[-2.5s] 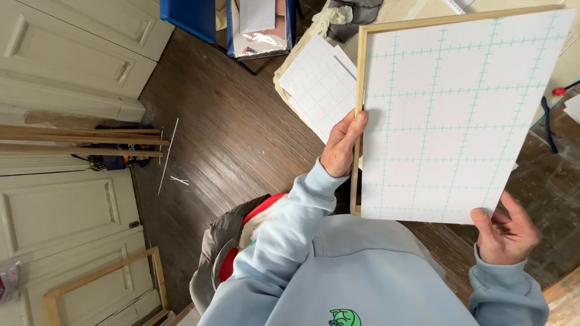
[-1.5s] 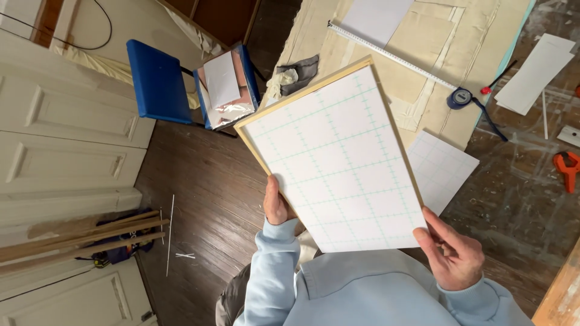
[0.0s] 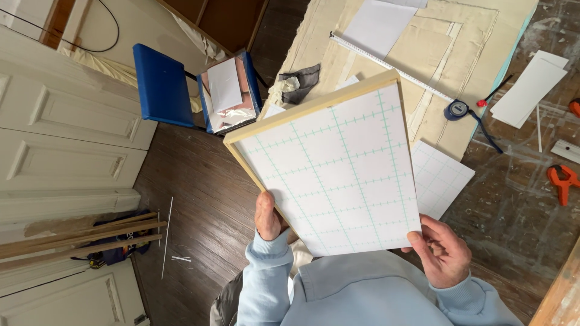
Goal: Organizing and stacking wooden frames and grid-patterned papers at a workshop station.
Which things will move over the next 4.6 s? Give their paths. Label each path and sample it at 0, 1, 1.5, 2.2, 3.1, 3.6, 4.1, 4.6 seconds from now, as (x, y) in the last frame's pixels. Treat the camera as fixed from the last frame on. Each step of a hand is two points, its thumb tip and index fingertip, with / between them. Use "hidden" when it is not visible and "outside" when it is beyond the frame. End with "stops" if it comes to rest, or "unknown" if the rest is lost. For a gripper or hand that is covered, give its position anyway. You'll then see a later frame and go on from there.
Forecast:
light wooden frame: (328, 168) (304, 153) (283, 150) (413, 188) (423, 192) stops
white grid-patterned board: (335, 174) (326, 160) (427, 180) (420, 189) stops
left hand: (266, 196)/(285, 185) (251, 169)/(268, 156) (243, 173)/(259, 161) (385, 170)/(384, 171) (272, 148)/(249, 137) (281, 148)/(269, 132) (274, 142)/(273, 137) (271, 153)/(269, 124)
right hand: (413, 235)/(418, 214) (409, 232)/(414, 204) (439, 223)/(440, 220) (449, 206)/(449, 200) (424, 190)/(432, 184) (325, 170)/(336, 168) (316, 165)/(331, 166) (324, 186)/(339, 171)

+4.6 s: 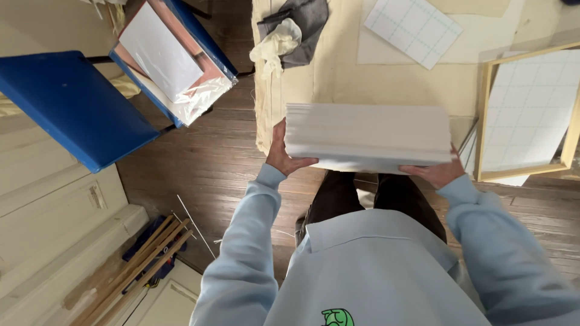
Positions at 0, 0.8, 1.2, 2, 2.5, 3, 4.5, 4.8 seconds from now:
stack of white grid boards: (367, 138) (359, 157) (358, 169) (350, 174) (353, 167) (347, 180) (356, 177) (356, 178)
left hand: (316, 160)/(289, 114) (321, 169)/(288, 120) (321, 175)/(293, 123) (323, 173)/(294, 124) (321, 152)/(300, 118) (332, 186)/(306, 141) (336, 166)/(327, 132) (347, 170)/(328, 135)
right hand: (402, 169)/(413, 141) (392, 172)/(424, 134) (414, 190)/(454, 137) (334, 185)/(347, 135) (357, 186)/(368, 134) (351, 180)/(365, 136) (395, 174)/(395, 165) (405, 172)/(407, 162)

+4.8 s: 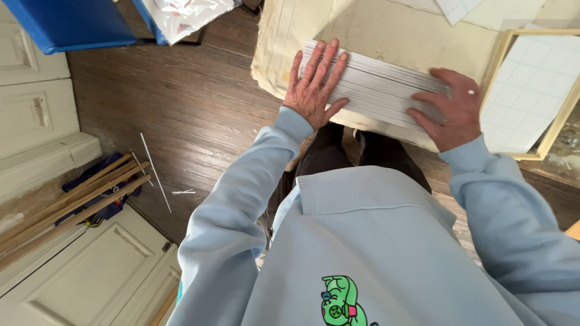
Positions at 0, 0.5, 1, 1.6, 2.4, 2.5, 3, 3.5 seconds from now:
stack of white grid boards: (373, 87) (376, 92) (376, 92) (376, 92) (375, 93) (375, 94) (382, 92) (387, 87)
left hand: (350, 105)/(343, 55) (341, 97)/(343, 57) (339, 98)/(343, 57) (337, 99)/(341, 55) (343, 105)/(340, 59) (344, 110)/(337, 58) (342, 102)/(339, 58) (344, 96)/(345, 56)
right hand: (411, 113)/(418, 100) (438, 130)/(457, 118) (440, 128)/(452, 115) (440, 123)/(450, 120) (438, 127)/(451, 116) (440, 128)/(451, 119) (447, 131)/(437, 125) (397, 115)/(400, 106)

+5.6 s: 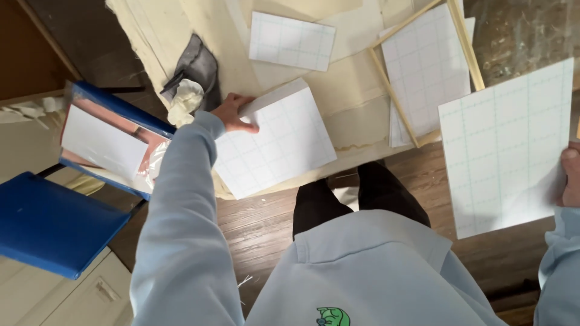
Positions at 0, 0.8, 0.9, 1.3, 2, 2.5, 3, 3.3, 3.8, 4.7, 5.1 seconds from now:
light wooden frame: (428, 72) (416, 74) (419, 78) (451, 76) (504, 121) (546, 131) (554, 139) (497, 144) (516, 158) (560, 145) (539, 131)
stack of white grid boards: (270, 138) (262, 146) stops
white grid-patterned board: (507, 149) (517, 86) (505, 87) (460, 89) (476, 119) (502, 117) (518, 135) (462, 131) (475, 139) (529, 127) (512, 115)
left hand: (256, 133)/(253, 99) (375, 92)/(361, 89) (374, 93)/(361, 89) (371, 103)/(360, 91) (383, 152)/(373, 129) (404, 165)/(388, 134) (395, 170)/(384, 140) (385, 166)/(380, 144) (381, 167)/(371, 140) (431, 189)/(403, 152) (437, 178)/(391, 145)
right hand: (562, 160)/(551, 155) (563, 114)/(564, 95) (557, 107)/(560, 83) (528, 101)/(537, 53) (564, 139)/outside outside outside (562, 176)/(552, 116) (566, 223)/(570, 125) outside (576, 176)/outside

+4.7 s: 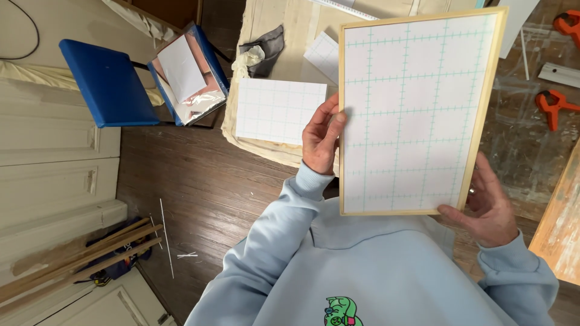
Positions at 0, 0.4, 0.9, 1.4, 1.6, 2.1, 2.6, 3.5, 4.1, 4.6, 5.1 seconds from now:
light wooden frame: (415, 116) (412, 110) (398, 109) (407, 105) (414, 105) (417, 107) (411, 111) (409, 121) (400, 156) (393, 173) (392, 180)
white grid-patterned board: (415, 116) (412, 110) (398, 109) (407, 105) (414, 105) (417, 107) (411, 111) (409, 121) (400, 156) (393, 173) (392, 180)
left hand: (342, 117)/(341, 95) (350, 117)/(337, 87) (342, 114)/(326, 85) (349, 115)/(333, 85) (353, 115)/(338, 84) (355, 118)/(338, 85) (350, 119)/(333, 87) (355, 131)/(340, 97) (347, 159)/(336, 129) (342, 175)/(333, 146) (341, 177)/(333, 148)
right hand: (442, 209)/(471, 151) (449, 194)/(471, 150) (445, 184)/(463, 144) (447, 179)/(465, 143) (451, 177)/(468, 143) (452, 177)/(468, 144) (447, 179)/(464, 147) (455, 165)/(451, 152) (478, 113)/(487, 72) (489, 126)/(478, 100) (490, 133)/(476, 111)

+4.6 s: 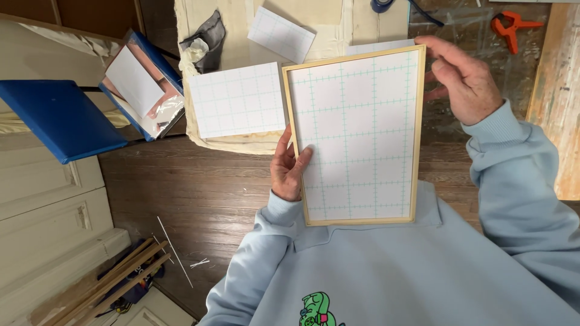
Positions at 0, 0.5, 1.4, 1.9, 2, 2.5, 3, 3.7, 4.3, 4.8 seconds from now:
light wooden frame: (355, 139) (356, 146) (351, 152) (354, 154) (354, 155) (353, 154) (349, 140) (321, 142) (339, 102) (354, 90)
white grid-patterned board: (355, 139) (356, 146) (351, 152) (354, 154) (354, 155) (353, 154) (349, 140) (321, 142) (339, 102) (354, 90)
left hand: (308, 152)/(292, 125) (308, 155)/(293, 127) (294, 130)/(269, 95) (301, 108)/(287, 83) (301, 108)/(286, 84) (300, 110)/(287, 83) (295, 140)/(284, 113) (282, 172)/(277, 158) (295, 141)/(283, 121) (303, 133)/(288, 109)
right hand: (437, 65)/(420, 40) (441, 72)/(422, 53) (420, 80)/(416, 60) (421, 81)/(417, 60) (420, 83)/(415, 62) (422, 82)/(416, 62) (403, 131)/(409, 94) (375, 145)/(367, 120) (394, 121)/(390, 89) (404, 115)/(403, 77)

